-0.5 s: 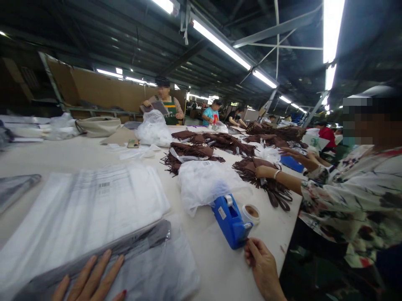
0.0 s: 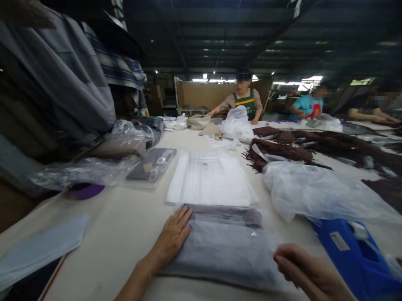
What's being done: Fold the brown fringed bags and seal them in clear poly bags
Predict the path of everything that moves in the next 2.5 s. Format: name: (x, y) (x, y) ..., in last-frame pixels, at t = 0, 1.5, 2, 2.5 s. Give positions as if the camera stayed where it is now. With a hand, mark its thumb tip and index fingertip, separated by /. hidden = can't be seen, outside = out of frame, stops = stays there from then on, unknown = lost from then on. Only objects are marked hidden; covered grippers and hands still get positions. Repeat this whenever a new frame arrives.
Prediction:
fringed bag packed in clear poly bag: (217, 247) (220, 236) (218, 221) (163, 181)
left hand: (191, 226)/(194, 211) (176, 224)/(182, 208) (160, 221)/(163, 215) (147, 197)/(153, 191)

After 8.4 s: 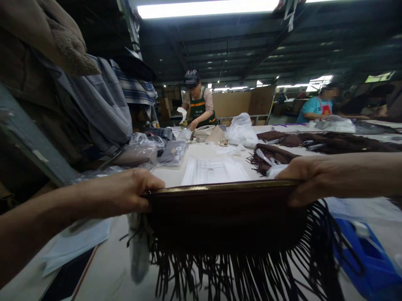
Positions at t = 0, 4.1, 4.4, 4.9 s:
brown fringed bag: (226, 230) (213, 259) (217, 263) (213, 269)
left hand: (148, 207)/(156, 213) (198, 272)/(204, 253) (133, 264)/(134, 265) outside
right hand: (284, 192)/(276, 192) (238, 254)/(226, 247) stops

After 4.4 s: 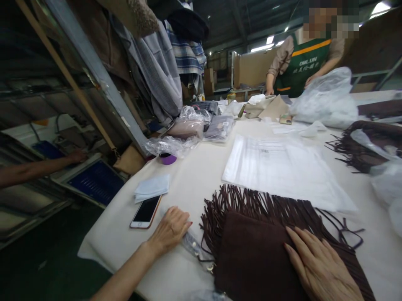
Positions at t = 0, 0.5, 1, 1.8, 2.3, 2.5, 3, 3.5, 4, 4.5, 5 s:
brown fringed bag: (270, 255) (266, 260) (270, 261) (266, 250) (263, 247) (262, 248) (280, 256) (284, 266) (283, 263) (281, 260) (281, 255)
left hand: (187, 220)/(187, 221) (206, 272)/(207, 269) (198, 237)/(190, 244) (217, 284)/(219, 287) (215, 229)/(229, 222) (215, 220)/(222, 211) outside/(290, 249) (230, 272)/(235, 265) (243, 284)/(255, 282) (225, 249)/(226, 237) (235, 238)/(228, 235)
right hand: (305, 261)/(284, 244) (303, 261)/(283, 246) (303, 260)/(283, 246) (303, 259)/(286, 247) (294, 251)/(288, 243) (294, 252)/(288, 243) (300, 255)/(287, 238) (294, 252)/(287, 231) stops

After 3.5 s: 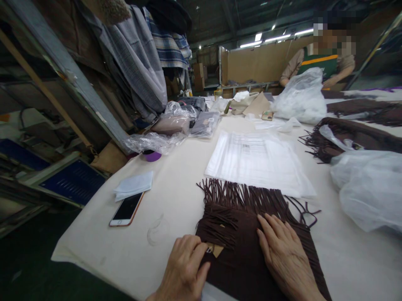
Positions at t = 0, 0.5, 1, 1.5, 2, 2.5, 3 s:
brown fringed bag: (250, 247) (249, 244) (248, 242) (249, 237) (249, 238) (251, 241) (251, 235)
left hand: (203, 256)/(208, 250) (212, 265)/(221, 262) (200, 237)/(202, 226) (210, 227)/(205, 225) (224, 249)/(230, 248) (194, 257)/(202, 250) (240, 236)/(250, 222)

